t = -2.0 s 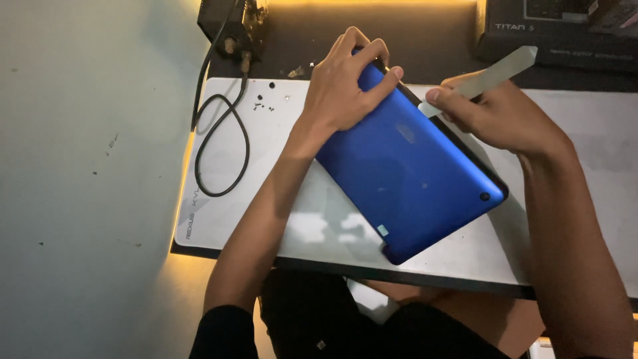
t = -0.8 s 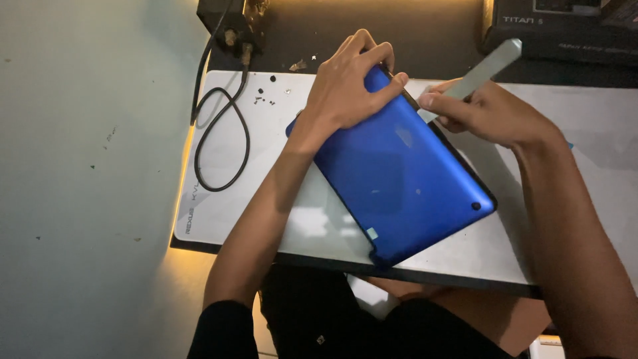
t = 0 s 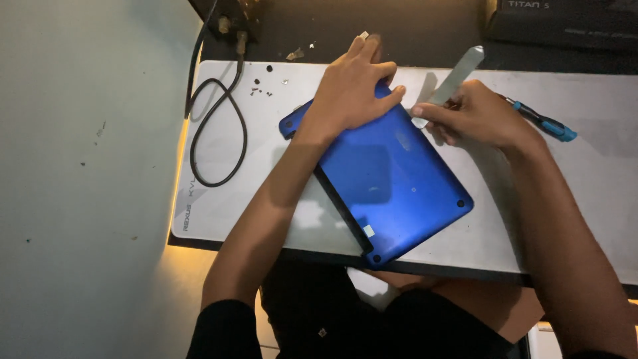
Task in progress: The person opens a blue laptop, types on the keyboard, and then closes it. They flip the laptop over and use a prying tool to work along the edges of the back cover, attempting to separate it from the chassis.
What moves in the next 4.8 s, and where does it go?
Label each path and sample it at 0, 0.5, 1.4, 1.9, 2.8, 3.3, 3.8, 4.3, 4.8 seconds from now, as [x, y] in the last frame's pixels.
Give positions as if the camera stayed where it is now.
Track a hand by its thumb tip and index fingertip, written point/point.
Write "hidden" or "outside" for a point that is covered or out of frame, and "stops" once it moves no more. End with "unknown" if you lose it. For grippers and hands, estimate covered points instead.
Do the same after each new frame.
blue laptop: [377, 168] [375, 171] [370, 176] [366, 172] [362, 179] [361, 178] [357, 175] [360, 152] [350, 147]
flat metal prying tool: [449, 87] [434, 87] [427, 91] [426, 81] [415, 97] [428, 93] [414, 82] [457, 72] [425, 110]
left hand: [404, 89]/[383, 87] [399, 74]/[379, 86] [398, 73]/[379, 93] [391, 66]/[371, 84] [391, 78]/[378, 95] [392, 78]/[378, 92] [380, 74]/[360, 49] [417, 59]/[401, 57] [405, 62]/[393, 64]
right hand: [409, 110]/[450, 144] [405, 109]/[428, 131] [399, 114]/[430, 139] [400, 100]/[428, 123] [394, 110]/[426, 150] [400, 126]/[425, 146] [394, 107]/[404, 128] [451, 88]/[453, 74] [439, 107]/[433, 116]

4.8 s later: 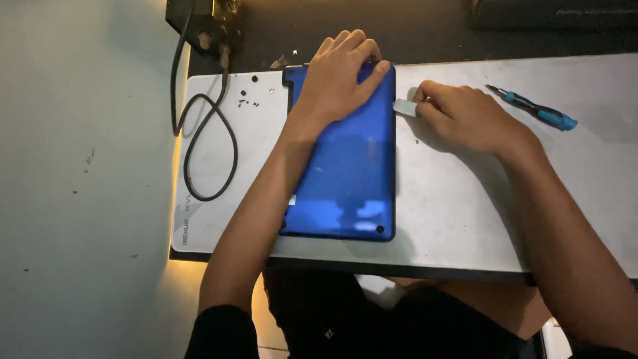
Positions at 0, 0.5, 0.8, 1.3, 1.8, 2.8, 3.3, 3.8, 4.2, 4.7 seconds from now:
blue laptop: [339, 153] [342, 154] [342, 154] [342, 157] [342, 158] [336, 161] [327, 164] [328, 165] [327, 161] [324, 160]
flat metal prying tool: [413, 109] [398, 124] [399, 125] [398, 138] [395, 140] [389, 138] [384, 138] [385, 147] [378, 140] [377, 156]
left hand: [386, 63]/[376, 66] [387, 62]/[366, 63] [383, 60]/[366, 64] [380, 61]/[362, 69] [383, 64]/[365, 70] [393, 71]/[361, 69] [379, 72]/[353, 71] [381, 73]/[354, 72] [373, 69]/[351, 67] [362, 68]/[337, 73]
right hand: [425, 106]/[422, 115] [397, 121]/[411, 130] [396, 118]/[411, 142] [392, 129]/[412, 149] [391, 128]/[412, 153] [384, 131]/[404, 154] [378, 131]/[406, 154] [382, 140]/[413, 163] [375, 131]/[398, 159] [372, 147]/[402, 171]

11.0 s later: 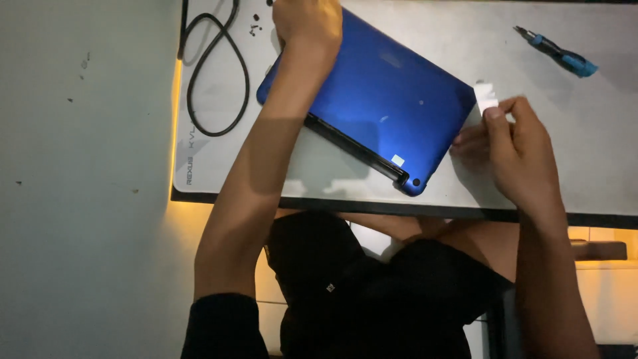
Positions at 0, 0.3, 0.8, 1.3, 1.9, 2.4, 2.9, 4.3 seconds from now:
blue laptop: [369, 97] [359, 93] [358, 79] [364, 80] [370, 76] [371, 74] [371, 75] [361, 87]
flat metal prying tool: [488, 105] [499, 59] [470, 12] [460, 44] [479, 45] [474, 24] [471, 31] [458, 85]
left hand: [312, 11]/[326, 23] [316, 16]/[292, 35] [438, 21]/[408, 6] [434, 25]/[400, 20] [445, 9]/[406, 20] [444, 4]/[406, 18] [443, 2]/[409, 16] [445, 20]/[419, 25]
right hand: [492, 106]/[485, 122] [505, 59]/[495, 75] [483, 11]/[473, 29] [469, 37]/[468, 60] [478, 26]/[476, 53] [486, 18]/[476, 47] [479, 25]/[472, 54] [454, 76]/[477, 105]

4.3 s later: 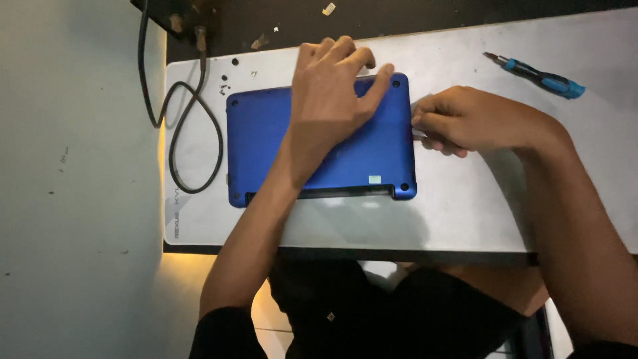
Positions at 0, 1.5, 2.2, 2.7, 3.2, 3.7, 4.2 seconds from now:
blue laptop: [321, 138] [317, 148] [354, 128] [353, 118] [347, 124] [342, 128] [343, 130]
flat metal prying tool: [417, 130] [422, 179] [450, 176] [417, 86] [410, 106] [409, 119] [402, 159]
left hand: [392, 68]/[374, 71] [366, 190]/[374, 74] [431, 111]/[340, 38] [413, 64]/[302, 37] [398, 98]/[401, 92] [405, 98]/[394, 99] [405, 93]/[393, 100]
right hand: [412, 120]/[438, 149] [426, 172]/[429, 200] [452, 151]/[450, 174] [427, 80]/[419, 101] [411, 104]/[426, 131] [411, 107]/[431, 128] [404, 150]/[427, 180]

